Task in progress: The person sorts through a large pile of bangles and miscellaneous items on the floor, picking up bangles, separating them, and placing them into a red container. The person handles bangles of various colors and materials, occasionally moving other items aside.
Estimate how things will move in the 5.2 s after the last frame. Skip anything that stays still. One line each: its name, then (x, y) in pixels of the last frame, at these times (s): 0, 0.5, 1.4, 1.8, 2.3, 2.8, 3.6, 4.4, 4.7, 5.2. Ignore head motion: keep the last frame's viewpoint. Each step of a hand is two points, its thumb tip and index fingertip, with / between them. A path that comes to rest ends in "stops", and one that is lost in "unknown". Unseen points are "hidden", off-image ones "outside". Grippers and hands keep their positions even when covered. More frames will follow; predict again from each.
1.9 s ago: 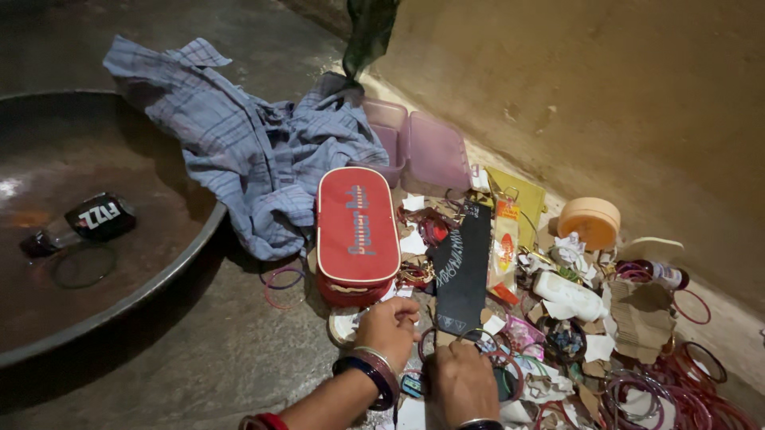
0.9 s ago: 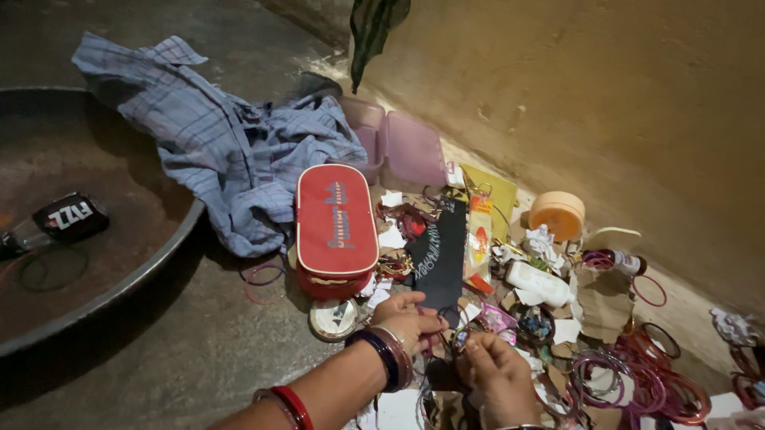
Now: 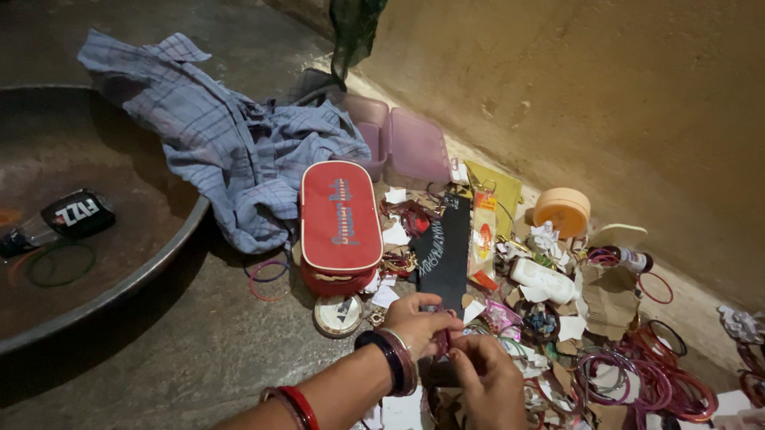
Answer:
bunch of dark maroon and gold bangles: (446, 333) (450, 336) (473, 346) (503, 338) (446, 352) (451, 349) (460, 343) (462, 344) (440, 315) (440, 314)
left hand: (451, 318)/(439, 301) (450, 318)/(442, 300) (440, 320)/(438, 309) (436, 307)/(442, 307) (432, 339)/(435, 337) (442, 340)/(425, 333) (468, 330)/(461, 332) (464, 333)/(455, 336) (450, 310)/(440, 318) (452, 311)/(441, 318)
right hand: (459, 352)/(459, 345) (460, 355)/(456, 346) (470, 363)/(468, 363) (503, 357)/(503, 354) (457, 370)/(456, 365) (500, 335)/(501, 331) (494, 325)/(493, 317) (477, 333)/(479, 325) (502, 327)/(501, 313) (485, 319)/(486, 311)

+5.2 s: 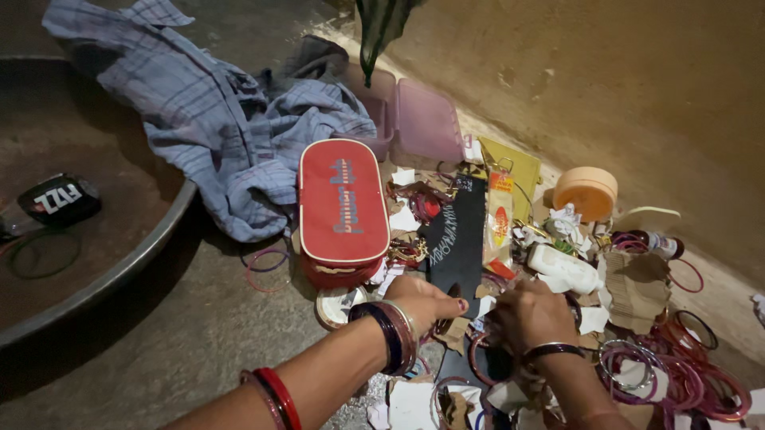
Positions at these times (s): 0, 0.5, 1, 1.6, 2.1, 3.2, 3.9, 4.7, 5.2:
bunch of dark maroon and gold bangles: (452, 308) (469, 309) (490, 318) (485, 317) (476, 315) (468, 319) (477, 326) (474, 323) (467, 324)
left hand: (465, 306)/(453, 312) (481, 313)/(470, 314) (495, 326)/(491, 326) (498, 320)/(491, 323) (485, 321)/(474, 322) (482, 329)/(476, 335) (490, 333)/(484, 339) (485, 328)/(475, 334) (480, 327)/(468, 334)
right hand: (500, 312)/(500, 304) (572, 311)/(570, 302) (533, 336)/(532, 331) (499, 348)/(501, 338) (545, 356)/(546, 347) (557, 350)/(561, 339) (586, 339)/(595, 317) (598, 347)/(611, 327) (511, 345)/(513, 329)

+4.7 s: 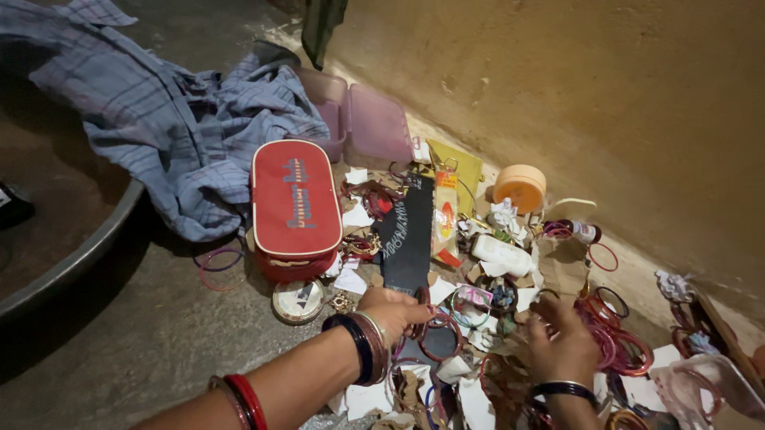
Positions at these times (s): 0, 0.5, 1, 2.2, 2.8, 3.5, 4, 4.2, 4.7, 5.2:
bunch of dark maroon and gold bangles: (423, 307) (417, 308) (416, 310) (420, 310) (426, 307) (427, 300) (440, 317) (442, 323) stops
left hand: (433, 311)/(425, 317) (429, 310)/(418, 318) (427, 312)/(417, 315) (429, 310)/(422, 314) (430, 305)/(425, 309) (426, 313)/(432, 304) (441, 330)/(445, 309) (438, 290)/(447, 312) (429, 278)/(442, 316) (428, 277)/(442, 319)
right hand: (532, 320)/(542, 302) (458, 326)/(460, 311) (455, 338)/(462, 331) (448, 310)/(446, 310) (434, 320)/(430, 322) (438, 314)/(431, 315) (440, 310)/(434, 324) (451, 301)/(430, 314) (466, 295)/(431, 312) (466, 299)/(429, 311)

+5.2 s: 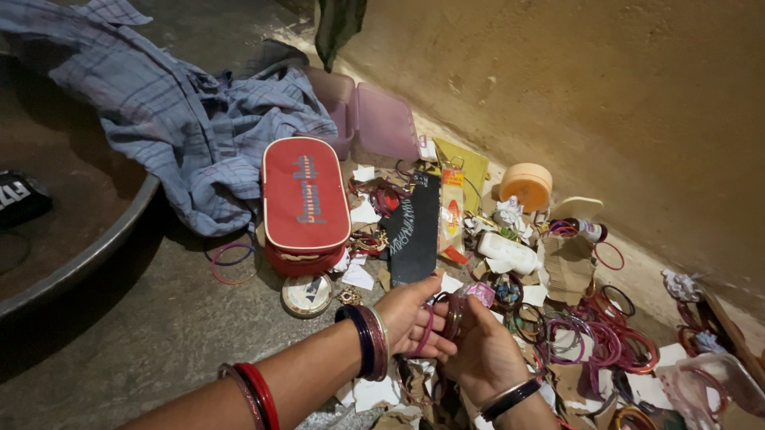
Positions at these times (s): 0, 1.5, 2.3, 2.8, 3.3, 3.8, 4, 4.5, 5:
bunch of dark maroon and gold bangles: (454, 315) (464, 315) (488, 335) (478, 343) (464, 322) (467, 327) (468, 330) (470, 335) (461, 327)
thin magenta bangle: (424, 331) (403, 322) (398, 313) (395, 313) hidden hidden hidden hidden hidden
left hand: (436, 273)/(449, 314) (414, 292)/(409, 274) (411, 285)/(417, 280) (411, 281)/(419, 279) (410, 282)/(417, 280) (415, 292)/(419, 286) (416, 292)/(420, 288) (429, 305)/(430, 298) (450, 317)/(450, 314)
right hand: (473, 294)/(436, 306) (454, 321)/(456, 326) (492, 312)/(496, 297) (521, 302)/(488, 291) (464, 332)/(469, 314) (403, 390)/(410, 351) (412, 380)/(410, 347) (486, 334)/(478, 314) (472, 342)/(467, 322)

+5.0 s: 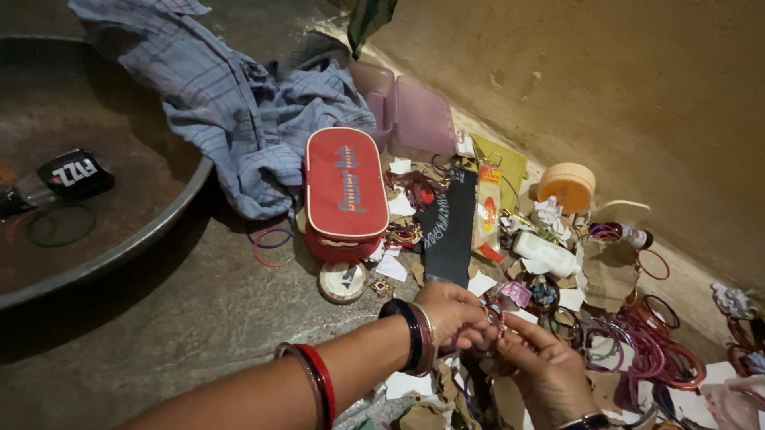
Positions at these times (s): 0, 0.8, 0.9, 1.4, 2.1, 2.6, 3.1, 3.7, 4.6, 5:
bunch of dark maroon and gold bangles: (494, 325) (487, 334) (490, 334) (491, 332) (489, 331) (491, 325) (485, 329) (487, 330) (480, 308) (427, 261)
thin magenta bangle: hidden hidden hidden (454, 343) (458, 341) hidden hidden hidden (423, 300) (379, 189)
left hand: (483, 314)/(482, 311) (470, 320)/(458, 298) (469, 318)/(458, 297) (480, 303)/(482, 313) (478, 312)/(480, 308) (485, 325)/(484, 310) (485, 324)/(477, 306) (486, 324)/(478, 305) (446, 261)/(453, 260) (408, 219)/(414, 178)
right hand: (506, 341)/(501, 320) (502, 353)/(514, 320) (502, 352)/(521, 316) (503, 343)/(520, 310) (513, 336)/(511, 307) (502, 341)/(508, 312) (499, 345)/(501, 321) (499, 346)/(503, 322) (485, 312)/(487, 286) (437, 280)/(430, 247)

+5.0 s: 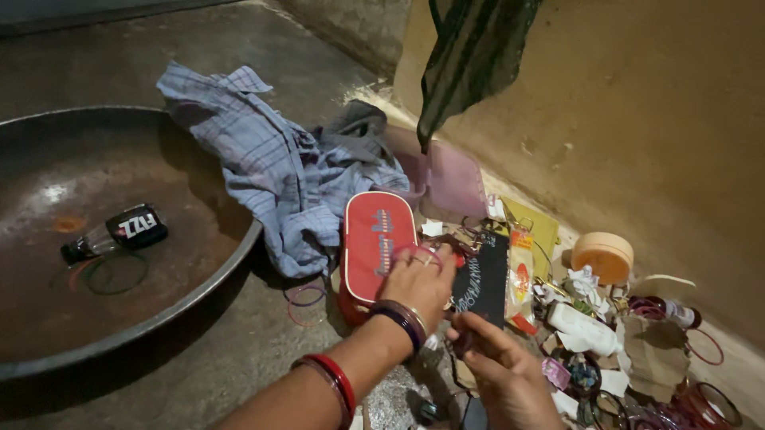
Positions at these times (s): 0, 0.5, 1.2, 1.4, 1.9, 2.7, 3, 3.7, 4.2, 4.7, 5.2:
bunch of dark maroon and gold bangles: (460, 334) (457, 336) (382, 242) (366, 240) hidden hidden hidden hidden hidden hidden hidden
thin magenta bangle: (415, 259) (381, 258) hidden hidden hidden (404, 261) (531, 308) (646, 391) (628, 384) hidden hidden
bunch of purple and pink bangles: outside outside outside outside outside outside outside outside outside outside (661, 429)
left hand: (442, 290)/(449, 250) (407, 282)/(406, 268) (345, 205)/(339, 203) (342, 203)/(337, 203) (343, 205)/(340, 206) (443, 302)/(438, 279) (574, 350)/(579, 351) outside outside/(656, 413) (642, 409)/(644, 403) (635, 407)/(636, 414)
right hand: (471, 357)/(464, 320) (472, 342)/(467, 322) (376, 264)/(388, 236) (362, 258)/(364, 240) (373, 256)/(375, 244) (459, 312)/(463, 290) (608, 357)/(612, 338) outside outside/(700, 425) outside outside/(663, 414)

